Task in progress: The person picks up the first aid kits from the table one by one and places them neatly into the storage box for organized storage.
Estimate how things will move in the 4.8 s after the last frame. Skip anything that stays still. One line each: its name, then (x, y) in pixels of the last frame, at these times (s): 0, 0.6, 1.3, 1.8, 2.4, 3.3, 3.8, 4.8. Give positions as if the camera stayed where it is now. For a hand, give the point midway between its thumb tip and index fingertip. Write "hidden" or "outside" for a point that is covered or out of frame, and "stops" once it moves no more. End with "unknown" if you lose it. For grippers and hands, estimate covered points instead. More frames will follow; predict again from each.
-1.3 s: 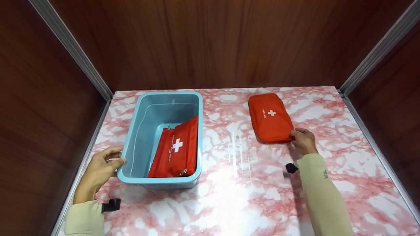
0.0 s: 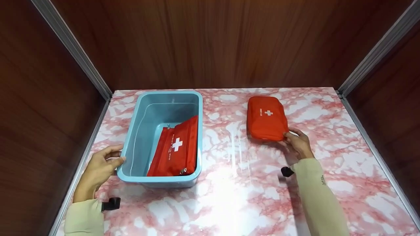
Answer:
red zippered first aid pouch: (267, 118) (267, 117) (266, 115) (266, 109) (265, 105) (261, 103) (257, 102) (246, 104)
right hand: (288, 129) (288, 128) (288, 124) (290, 120) (288, 117) (287, 115) (286, 116) (278, 117)

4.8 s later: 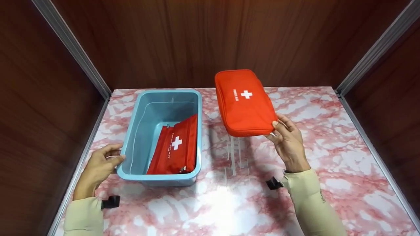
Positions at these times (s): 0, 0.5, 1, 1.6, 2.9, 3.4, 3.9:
red zippered first aid pouch: (245, 102) (238, 105) (229, 109) (220, 114) (202, 127) (160, 143) (160, 143)
right hand: (277, 115) (272, 117) (263, 121) (254, 124) (233, 133) (235, 133) (238, 134)

